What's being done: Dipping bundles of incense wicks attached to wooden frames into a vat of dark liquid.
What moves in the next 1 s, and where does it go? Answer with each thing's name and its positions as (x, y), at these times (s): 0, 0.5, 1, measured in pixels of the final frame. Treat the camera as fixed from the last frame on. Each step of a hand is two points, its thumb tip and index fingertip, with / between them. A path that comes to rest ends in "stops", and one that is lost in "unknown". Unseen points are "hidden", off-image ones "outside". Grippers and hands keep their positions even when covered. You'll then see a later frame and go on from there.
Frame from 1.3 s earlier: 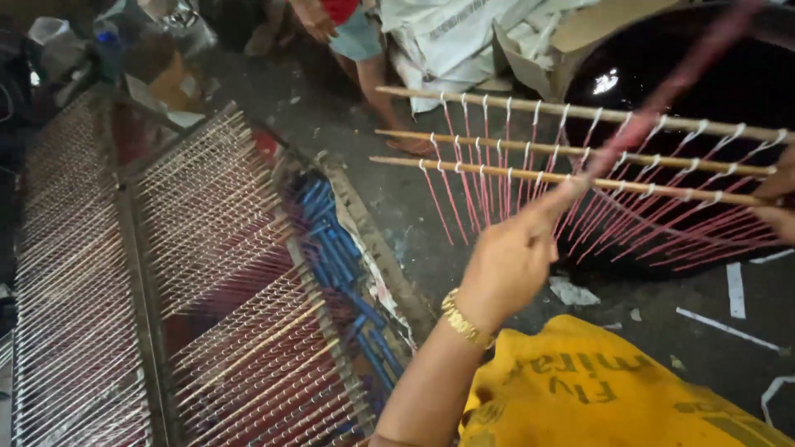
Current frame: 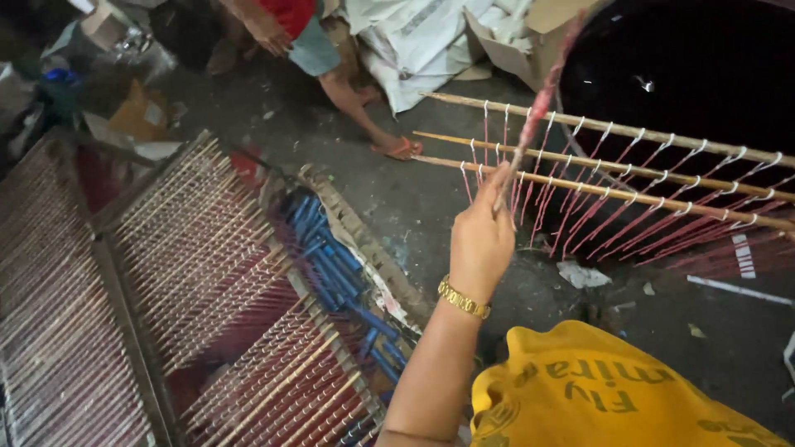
red-stained stick: (538, 112) (657, 42) (520, 117)
left hand: (500, 204)/(510, 164) (578, 162)/(607, 108) (553, 165)/(546, 145)

